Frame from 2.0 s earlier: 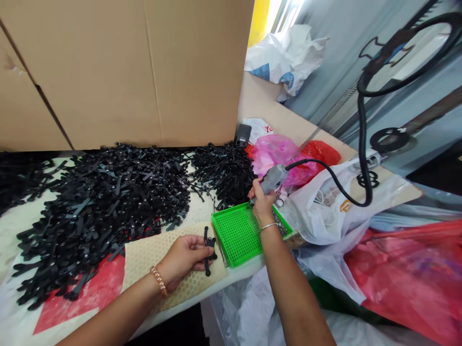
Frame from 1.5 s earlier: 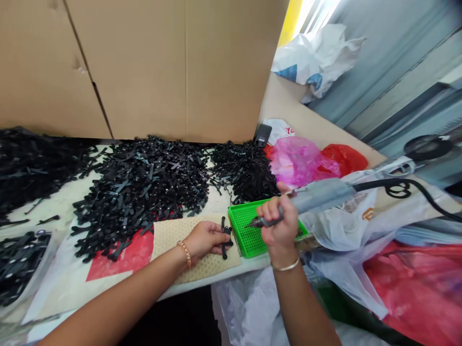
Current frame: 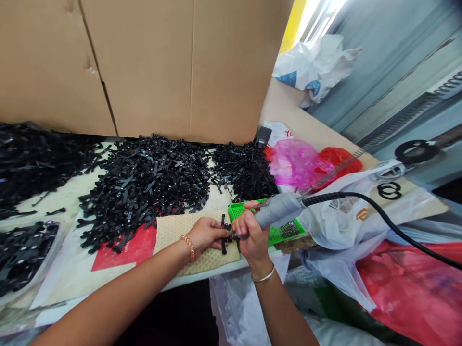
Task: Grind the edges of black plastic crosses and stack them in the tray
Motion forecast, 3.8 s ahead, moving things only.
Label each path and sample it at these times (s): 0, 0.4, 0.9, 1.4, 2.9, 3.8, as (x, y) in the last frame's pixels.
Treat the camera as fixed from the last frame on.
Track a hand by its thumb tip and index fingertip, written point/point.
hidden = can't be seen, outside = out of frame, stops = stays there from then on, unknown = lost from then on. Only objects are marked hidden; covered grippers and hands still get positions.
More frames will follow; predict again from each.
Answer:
gray corded rotary power tool: (273, 212) (265, 207) (299, 182) (291, 181) (281, 206) (276, 207)
right hand: (246, 212)/(247, 208) (238, 215)/(238, 211) (282, 178)/(285, 181) (274, 179)/(276, 180) (255, 201)/(256, 197) (249, 204)/(252, 200)

